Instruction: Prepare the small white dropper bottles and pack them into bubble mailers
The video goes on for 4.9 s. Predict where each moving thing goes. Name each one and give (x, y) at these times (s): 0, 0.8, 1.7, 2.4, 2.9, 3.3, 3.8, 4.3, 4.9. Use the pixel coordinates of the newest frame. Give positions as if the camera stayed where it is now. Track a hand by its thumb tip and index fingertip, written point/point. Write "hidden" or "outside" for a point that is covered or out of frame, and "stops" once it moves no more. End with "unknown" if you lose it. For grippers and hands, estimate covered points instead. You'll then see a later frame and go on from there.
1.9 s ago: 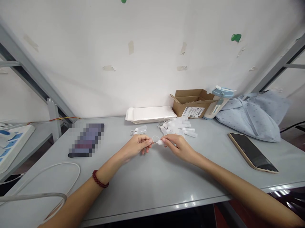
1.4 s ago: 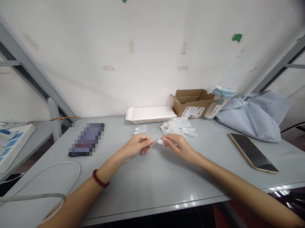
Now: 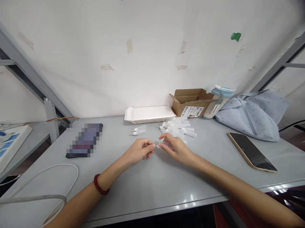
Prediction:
small white dropper bottle: (161, 145) (166, 142) (164, 140) (160, 142) (140, 132) (141, 135) (140, 134) (141, 136) hidden
left hand: (157, 144)/(154, 151) (153, 144)/(153, 147) (154, 144)/(154, 146) (157, 145)/(153, 152) (135, 133)/(130, 140) (133, 137)/(129, 141) (134, 138)/(129, 142) (132, 136)/(128, 141) (145, 136)/(143, 133)
right hand: (160, 144)/(159, 140) (165, 143)/(164, 143) (163, 141)/(163, 142) (162, 140)/(160, 142) (168, 136)/(166, 134) (165, 138)/(164, 135) (161, 142)/(160, 137) (166, 135)/(163, 133) (168, 130)/(168, 129)

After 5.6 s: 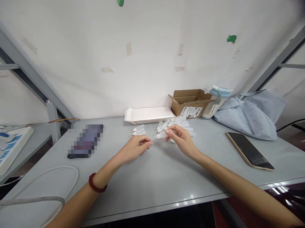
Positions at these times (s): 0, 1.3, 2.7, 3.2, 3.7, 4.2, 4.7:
small white dropper bottle: (162, 135) (162, 138) (159, 143) (160, 139) (156, 145) (141, 138) (139, 136)
left hand: (153, 142)/(152, 147) (154, 145)/(155, 152) (154, 148)/(153, 156) (153, 146)/(154, 146) (152, 150)/(148, 155) (134, 142)/(128, 146) (131, 138)/(128, 141)
right hand: (167, 131)/(167, 134) (166, 131)/(167, 136) (161, 138)/(161, 142) (163, 135)/(162, 138) (159, 141)/(156, 143) (165, 134)/(160, 128) (166, 134)/(160, 128)

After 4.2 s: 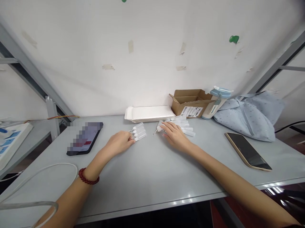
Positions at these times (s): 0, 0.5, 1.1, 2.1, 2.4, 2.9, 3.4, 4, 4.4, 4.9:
small white dropper bottle: (141, 136) (139, 135) (139, 135) hidden hidden hidden (137, 130) stops
small white dropper bottle: (160, 128) (160, 128) (162, 132) (158, 133) (158, 134) (157, 136) (157, 135) (158, 135) (159, 135) (157, 141)
left hand: (134, 141)/(127, 145) (131, 136)/(128, 139) (136, 138)/(130, 137) (146, 138)/(145, 140) (148, 139)/(147, 143) (148, 138)/(149, 145) (147, 137)/(149, 146) (149, 138)/(151, 147) (149, 138)/(152, 146) (147, 144)/(146, 154)
right hand: (165, 134)/(160, 127) (166, 133)/(160, 127) (168, 132)/(160, 130) (164, 134)/(160, 132) (164, 134)/(160, 132) (163, 136)/(159, 133) (165, 135)/(161, 133) (166, 138)/(160, 134) (166, 137)/(161, 134) (164, 143)/(158, 139)

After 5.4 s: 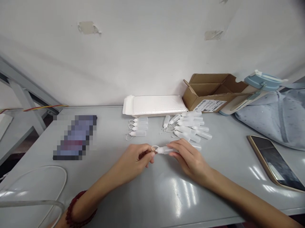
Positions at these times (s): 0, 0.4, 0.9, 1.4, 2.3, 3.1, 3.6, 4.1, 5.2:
small white dropper bottle: (165, 150) (163, 151) (140, 138) (140, 140) (138, 134) stops
small white dropper bottle: (166, 121) (166, 121) (166, 121) (165, 124) (158, 151) (161, 150) (162, 150) (162, 151) (161, 152)
left hand: (153, 154)/(154, 163) (150, 150)/(146, 160) (131, 143)/(120, 151) (131, 142)/(118, 150) (147, 149)/(148, 152) (150, 148)/(150, 149) (151, 149)/(150, 149) (151, 148)/(149, 149) (154, 153)/(151, 150)
right hand: (173, 153)/(166, 147) (169, 155)/(164, 148) (174, 122)/(165, 124) (165, 126)/(163, 124) (156, 155)/(155, 152) (159, 153)/(157, 149) (159, 154)/(157, 150) (159, 154)/(157, 150) (158, 157)/(156, 154)

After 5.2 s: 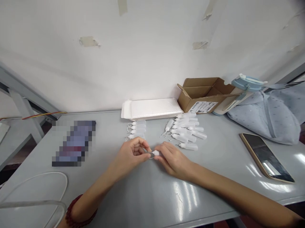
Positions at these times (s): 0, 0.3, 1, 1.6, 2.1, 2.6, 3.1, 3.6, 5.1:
small white dropper bottle: (159, 153) (159, 153) (139, 141) stops
small white dropper bottle: (169, 125) (169, 125) (169, 125) (169, 128) (172, 139) (165, 151) (166, 153) (166, 155) (167, 160)
left hand: (152, 154)/(149, 151) (153, 154)/(150, 156) (130, 132)/(128, 136) (128, 131)/(128, 131) (141, 137)/(142, 138) (158, 154)/(157, 159) (155, 153)/(157, 161) (155, 153)/(158, 162) (158, 161)/(158, 172)
right hand: (157, 158)/(154, 155) (158, 158)/(155, 154) (172, 133)/(166, 130) (177, 133)/(167, 133) (172, 135)/(168, 137) (162, 149)/(158, 151) (163, 145)/(160, 147) (162, 146)/(160, 149) (160, 147)/(162, 157)

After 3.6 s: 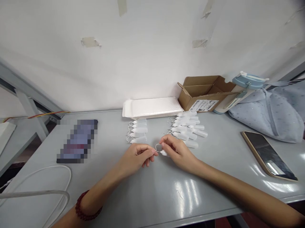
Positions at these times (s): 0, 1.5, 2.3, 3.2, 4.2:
small white dropper bottle: (166, 152) (167, 157) (166, 156) (145, 138) (145, 138)
small white dropper bottle: (191, 144) (191, 144) (191, 144) (191, 144) (172, 148)
left hand: (155, 151)/(158, 159) (158, 158)/(158, 169) (160, 156)/(158, 166) (130, 131)/(125, 141) (147, 145)/(147, 140)
right hand: (162, 144)/(161, 146) (160, 145)/(162, 155) (161, 145)/(160, 153) (182, 136)/(183, 135) (169, 152)/(169, 148)

